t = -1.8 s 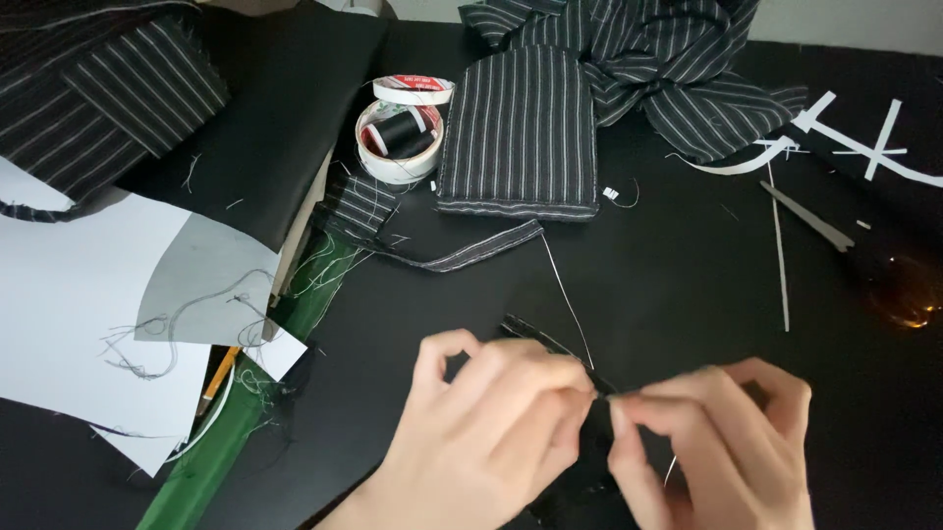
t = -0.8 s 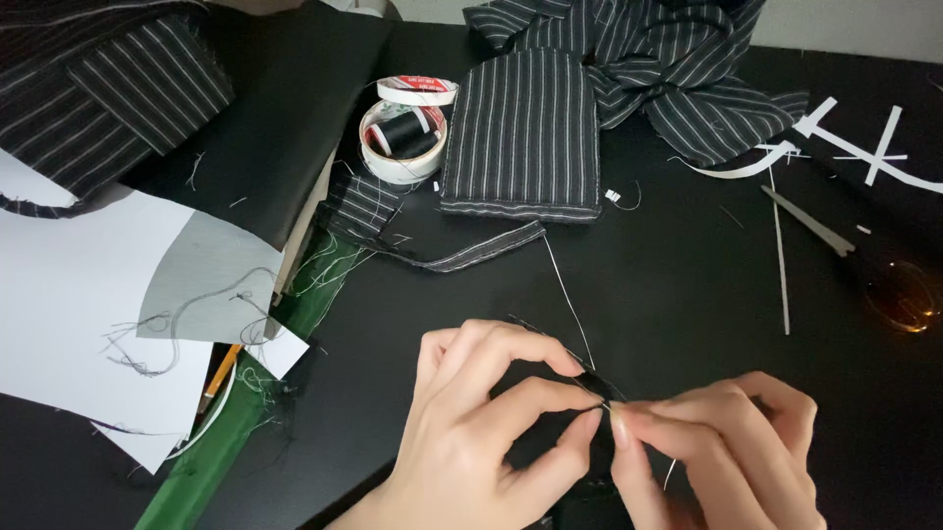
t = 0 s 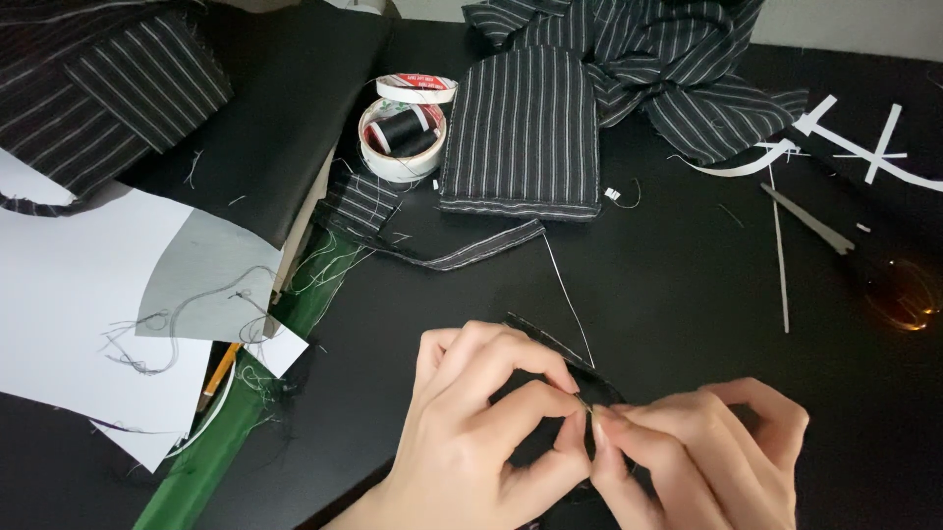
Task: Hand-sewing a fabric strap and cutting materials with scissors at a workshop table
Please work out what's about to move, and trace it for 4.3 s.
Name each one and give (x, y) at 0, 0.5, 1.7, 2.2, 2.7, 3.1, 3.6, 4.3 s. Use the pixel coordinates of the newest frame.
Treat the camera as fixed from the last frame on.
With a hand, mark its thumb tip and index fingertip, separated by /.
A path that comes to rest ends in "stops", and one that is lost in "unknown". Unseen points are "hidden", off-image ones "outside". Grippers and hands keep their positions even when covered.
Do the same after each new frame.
sewing needle with thread: (586, 408) (588, 405) (585, 387) (584, 383) (582, 379) (588, 390) (589, 398) (581, 379)
left hand: (586, 407)/(570, 419) (577, 407)/(570, 420) (587, 410)/(577, 422) (589, 399)/(586, 403) (585, 397)/(583, 405) (587, 402)/(580, 406) (587, 416)/(582, 415) (602, 425)/(576, 418)
right hand: (604, 406)/(597, 423) (605, 403)/(596, 417) (608, 397)/(605, 412) (603, 395)/(609, 411) (600, 401)/(605, 409) (596, 404)/(605, 407) (599, 403)/(599, 419) (612, 391)/(613, 407)

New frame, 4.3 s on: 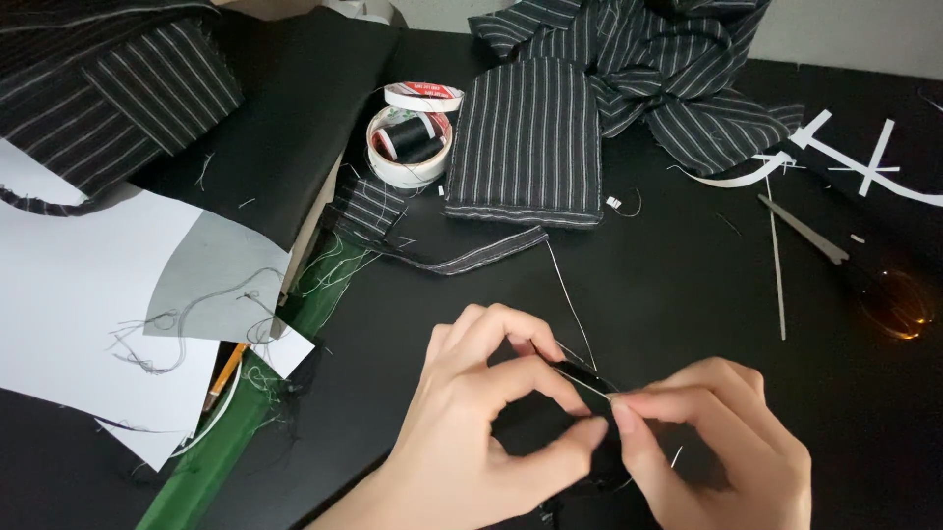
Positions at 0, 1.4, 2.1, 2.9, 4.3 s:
narrow dark pinstriped fabric strap: (591, 380) (577, 364) (614, 424) (599, 384) (594, 371)
sewing needle with thread: (584, 384) (592, 388) (594, 393) (604, 381) (628, 404)
left hand: (604, 429)/(580, 422) (618, 428)/(631, 408) (615, 418)/(600, 363) (604, 409)/(579, 347) (588, 396)/(573, 357)
right hand: (614, 396)/(615, 412) (638, 400)/(626, 400) (631, 402)/(623, 401) (634, 388)/(639, 417) (653, 418)/(664, 427)

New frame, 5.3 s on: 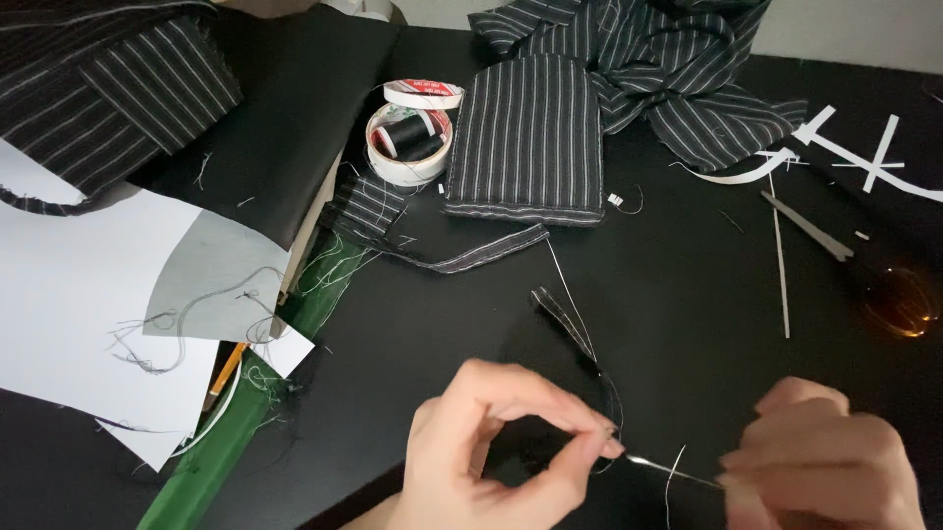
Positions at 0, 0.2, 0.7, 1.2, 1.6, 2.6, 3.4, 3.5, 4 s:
narrow dark pinstriped fabric strap: (606, 386) (608, 394) (605, 393) (602, 392) (602, 392) (602, 404) (632, 381) (631, 375) (590, 421)
sewing needle with thread: (675, 473) (679, 481) (676, 481) (681, 512) (679, 517) hidden hidden hidden hidden
left hand: (609, 447)/(576, 412) (615, 452)/(579, 445) (625, 469)/(585, 454) (605, 508)/(587, 472) (580, 523)/(598, 492) (552, 366)/(528, 349) (554, 354)/(546, 345) (550, 349)/(542, 337) (535, 327)/(519, 314)
right hand: (724, 494)/(745, 488) (730, 462)/(750, 498) (727, 472)/(746, 494) (745, 508)/(746, 517) (758, 527)/outside (901, 314)/(904, 320) outside unknown

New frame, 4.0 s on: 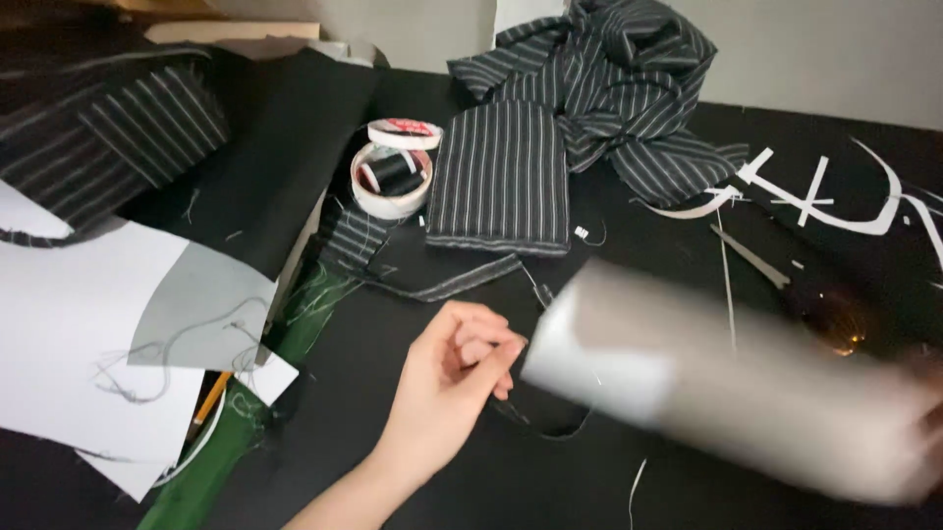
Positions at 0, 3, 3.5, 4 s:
narrow dark pinstriped fabric strap: (567, 431) (607, 365) (626, 371) (620, 368)
white rectangular paper strip: (722, 383) (507, 411) stops
left hand: (517, 347)/(503, 336) (556, 437)/(538, 372) (555, 419)/(568, 401) (604, 433)/(567, 403)
right hand: (848, 498)/(804, 448) (788, 453)/(788, 488) unknown

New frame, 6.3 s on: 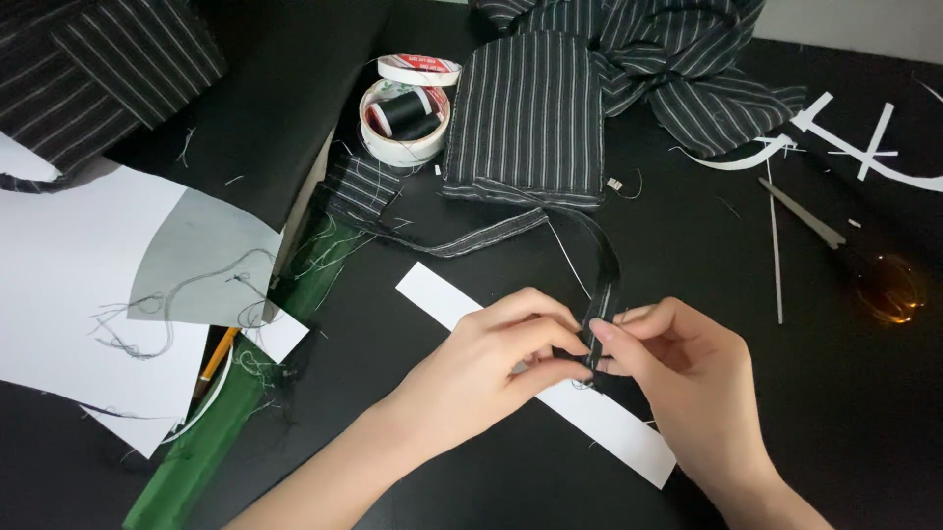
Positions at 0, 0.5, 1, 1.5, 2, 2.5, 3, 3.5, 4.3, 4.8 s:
narrow dark pinstriped fabric strap: (607, 258) (621, 259) (630, 258) (568, 271) (563, 272) (528, 259) (534, 283) (557, 413) (536, 373) (600, 351)
left hand: (580, 377)/(587, 355) (582, 370)/(569, 361) (570, 347)/(577, 333) (571, 334)/(573, 326) (576, 387)/(570, 310) (599, 400)/(579, 317) (576, 371)/(557, 310) (566, 391)/(549, 339) (581, 388)/(568, 378) (568, 364)/(569, 370)
right hand: (602, 330)/(611, 351) (606, 332)/(615, 351) (610, 327)/(620, 346) (591, 346)/(584, 386) (640, 331)/(660, 358) (634, 360)/(649, 377) (622, 408)/(647, 418) (696, 378)/(710, 391) (713, 362)/(722, 380) (680, 349)/(683, 366)

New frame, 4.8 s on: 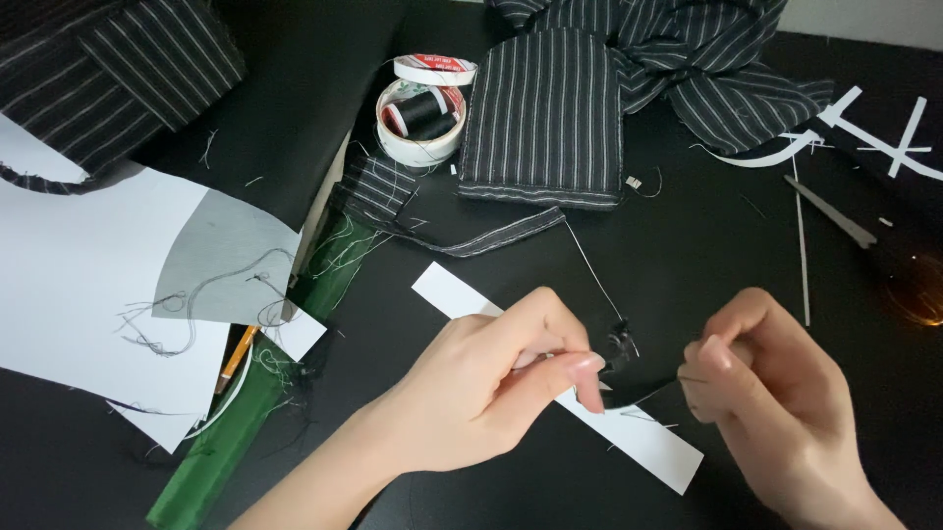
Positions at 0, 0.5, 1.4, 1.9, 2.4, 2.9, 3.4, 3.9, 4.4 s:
narrow dark pinstriped fabric strap: (619, 350) (636, 419) (659, 413) (624, 427) (623, 450) (625, 445) (643, 444) (643, 449) (643, 441)
amber-handled scissors: (877, 246) (877, 246) (877, 246) (877, 246) (877, 246) (884, 269) (789, 504) (774, 502) (752, 500)
left hand: (586, 364)/(587, 370) (615, 387)/(606, 402) (623, 415)/(628, 417) (612, 379)/(616, 400) (614, 376)/(621, 396) (616, 376)/(624, 392) (618, 375)/(633, 384) (622, 383)/(629, 394) (607, 361)/(624, 369)
right hand: (701, 349)/(704, 367) (664, 389)/(648, 394) (674, 404)/(678, 410) (681, 355)/(637, 329) (855, 367)/(835, 339) (900, 302)/outside (898, 469)/(884, 475) unknown

